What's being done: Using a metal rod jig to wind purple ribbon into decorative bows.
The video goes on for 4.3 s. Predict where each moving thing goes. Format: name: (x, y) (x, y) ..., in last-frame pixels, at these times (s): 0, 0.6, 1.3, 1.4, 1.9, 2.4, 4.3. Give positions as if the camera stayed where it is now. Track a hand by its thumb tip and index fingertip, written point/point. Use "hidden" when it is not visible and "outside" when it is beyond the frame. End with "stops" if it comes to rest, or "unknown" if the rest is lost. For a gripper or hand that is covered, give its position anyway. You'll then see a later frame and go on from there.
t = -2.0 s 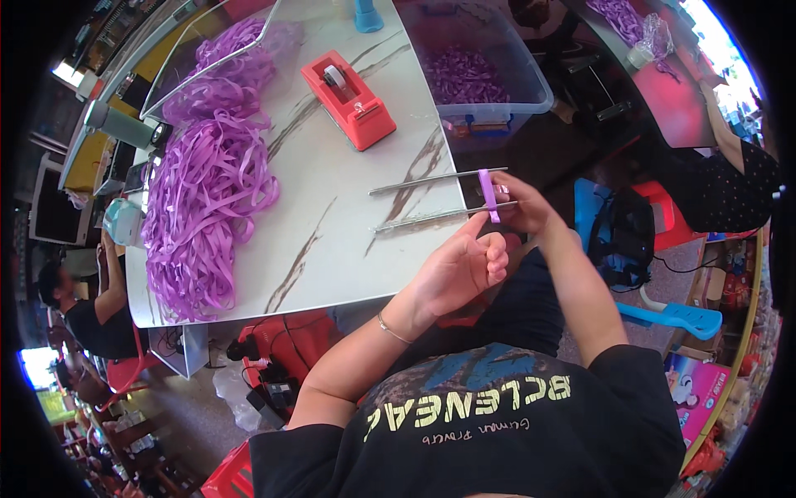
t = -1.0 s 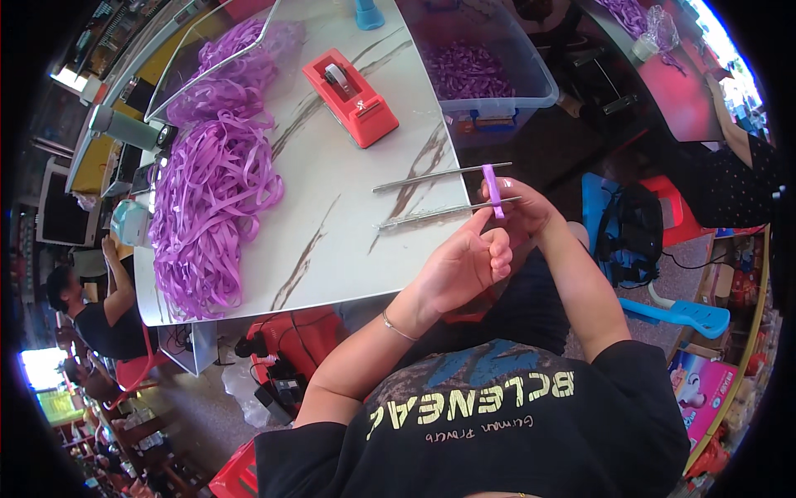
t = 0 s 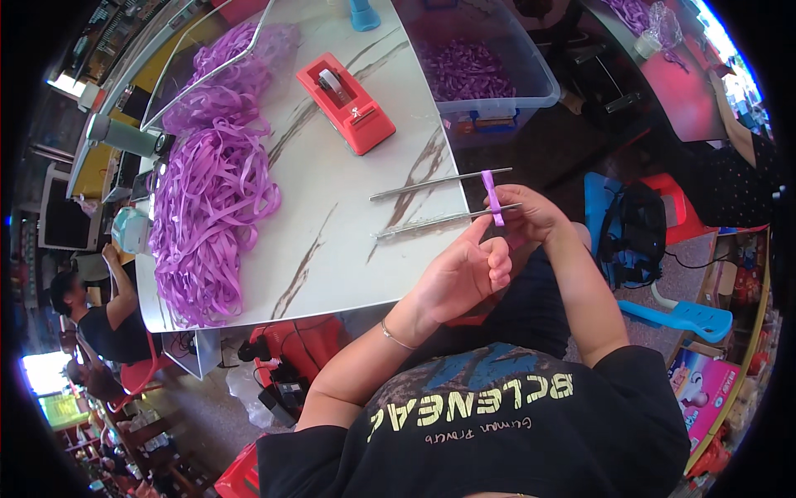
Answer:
purple ribbon bow: (493, 198) (492, 199) (491, 198) (491, 198) (489, 198) (490, 197) (535, 232)
left hand: (487, 255)/(507, 211) (486, 254)/(503, 213) (487, 252)/(505, 214) (487, 253)/(505, 214) (486, 251)/(504, 212) (475, 234)/(508, 221) unknown
right hand: (491, 191)/(485, 202) (485, 191)/(473, 207) (494, 188)/(506, 192) (498, 187)/(503, 193) (477, 192)/(466, 197) (483, 178)/(466, 188) (547, 242)/(546, 231)

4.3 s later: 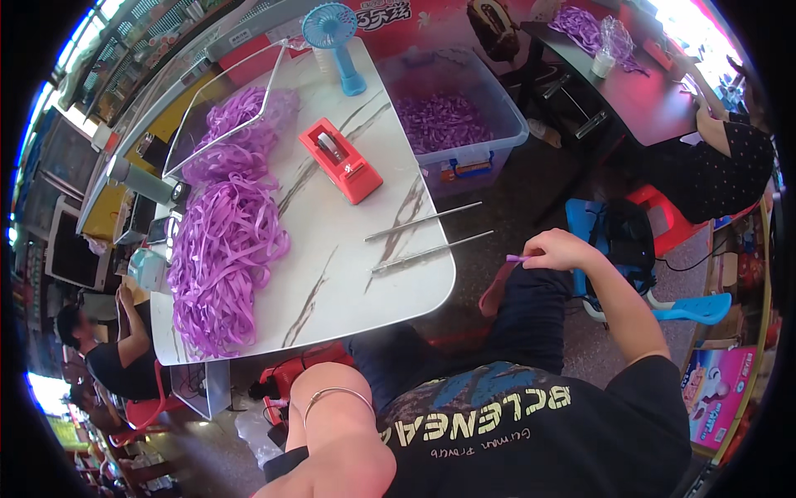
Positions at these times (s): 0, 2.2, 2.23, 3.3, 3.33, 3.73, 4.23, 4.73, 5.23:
purple ribbon loop: hidden (291, 230) (292, 233) (224, 166) (218, 159) (231, 151) (201, 169) (307, 215) (457, 274)
purple ribbon loop: hidden hidden hidden (276, 211) (275, 206) (305, 215) (336, 219) stops
right hand: (527, 266)/(527, 257) (390, 295)/(385, 290) (390, 294)/(386, 289) (390, 295)/(385, 289) (390, 294)/(385, 288) (392, 294)/(386, 289) (391, 288)/(385, 275) (443, 275)/(423, 281) (484, 285)/(468, 241)

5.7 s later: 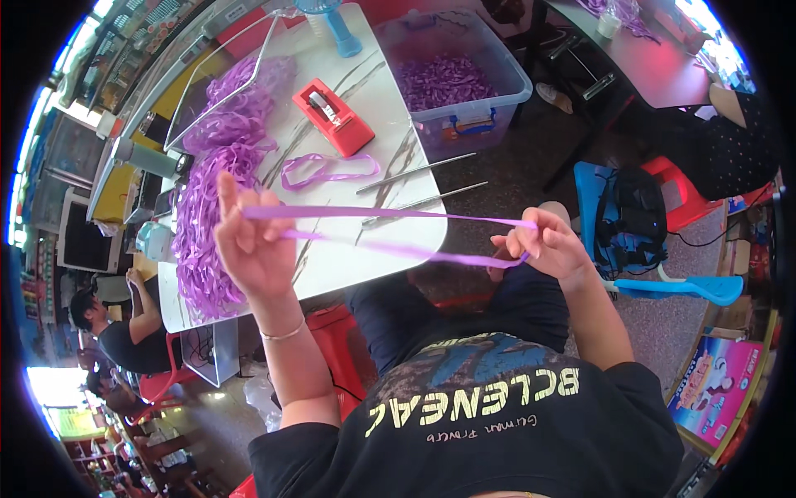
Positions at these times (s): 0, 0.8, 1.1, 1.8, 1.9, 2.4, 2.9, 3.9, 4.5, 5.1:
purple ribbon loop: (392, 214) (494, 227) (493, 219) (514, 217) (514, 211) (509, 206) (494, 208) (534, 233) (536, 216) (496, 249)
left hand: (232, 212)/(227, 168) (498, 242)/(498, 225) (483, 228)/(487, 213) (501, 221)/(515, 226) (505, 216)/(517, 226) (503, 190)/(519, 193) (478, 162)/(492, 170) (451, 244)/(448, 260) (453, 258)/(450, 258) (461, 258)/(467, 250)
right hand: (543, 229)/(532, 237) (516, 235)/(508, 226) (526, 224)/(523, 210) (517, 209)/(514, 203) (516, 205)/(512, 200) (557, 189)/(555, 172) (499, 262)/(491, 265) (597, 224)/(603, 201) (592, 214)/(608, 177) (543, 214)/(533, 220)

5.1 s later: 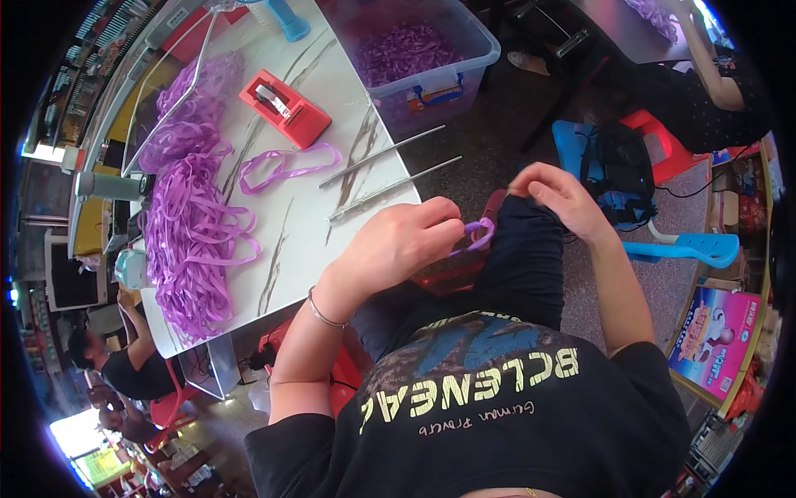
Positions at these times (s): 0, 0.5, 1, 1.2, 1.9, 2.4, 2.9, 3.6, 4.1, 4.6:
purple ribbon loop: (479, 232) (472, 228) (487, 198) (491, 186) (472, 146) (456, 149) (433, 149) (445, 184) (466, 230) (473, 243)
left hand: (441, 245)/(446, 237) (453, 241)/(453, 233) (471, 187)/(482, 194) (448, 132)/(456, 134) (427, 115)/(431, 119) (426, 116)/(429, 116) (429, 131)/(419, 128) (424, 134)/(416, 133) (421, 129)/(414, 129) (422, 128)/(414, 128)
right hand: (527, 186)/(517, 192) (486, 216)/(481, 232) (504, 196)/(503, 199) (511, 184)/(508, 184) (500, 125)/(485, 131) (464, 138)/(455, 140) (445, 154)/(437, 156) (468, 244)/(463, 244) (503, 336)/(496, 331) (513, 354)/(501, 346)

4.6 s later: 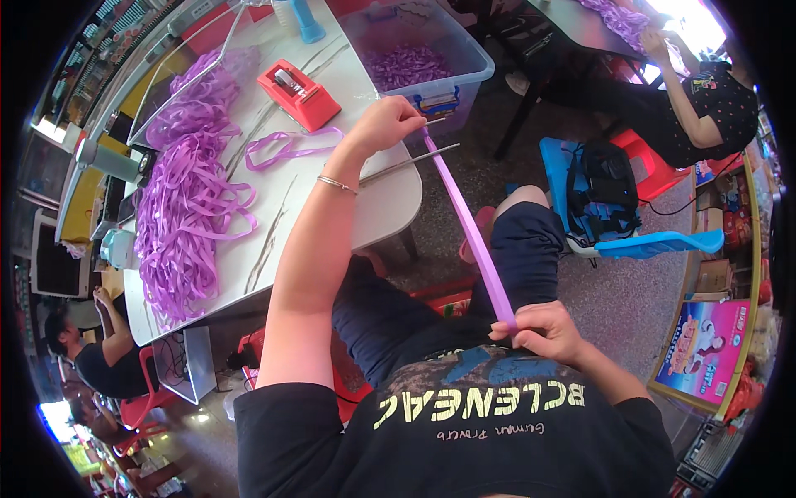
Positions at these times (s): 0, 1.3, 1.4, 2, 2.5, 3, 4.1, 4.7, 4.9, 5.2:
purple ribbon loop: (469, 227) (440, 165) (442, 172) (428, 125) (436, 156) (432, 151) (429, 143) stops
left hand: (423, 125)/(415, 127) (423, 126)/(419, 130) (425, 128)/(421, 131) (419, 119)/(415, 124) (427, 130)/(421, 132) (433, 121)/(430, 113) (427, 174)/(438, 161) (431, 177)/(440, 164) (431, 178)/(443, 163) (431, 178)/(446, 161)
right hand: (512, 335)/(500, 327) (453, 199)/(450, 218) (470, 233)/(465, 248) (423, 67)/(410, 83) (441, 167)/(435, 173) (445, 172)/(441, 177) (393, 75)/(388, 85) (296, 78)/(303, 85) (315, 104)/(319, 111) (318, 109)/(328, 114)

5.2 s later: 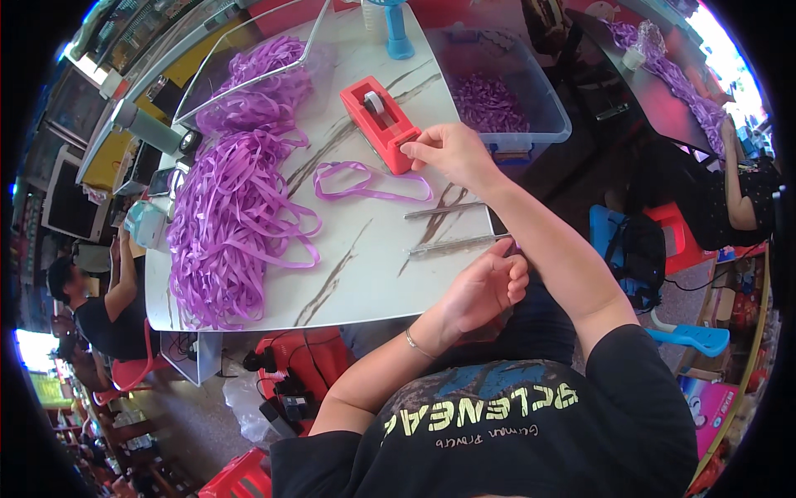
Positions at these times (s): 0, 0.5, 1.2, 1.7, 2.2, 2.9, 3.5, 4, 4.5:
right hand: (405, 151)/(411, 155) (482, 181)/(488, 185) (512, 223)/(523, 211) (507, 209)/(494, 206) (508, 215)/(496, 225) (518, 214)/(509, 227) (499, 220)/(490, 229) (522, 210)/(516, 225) (508, 215)/(505, 221)

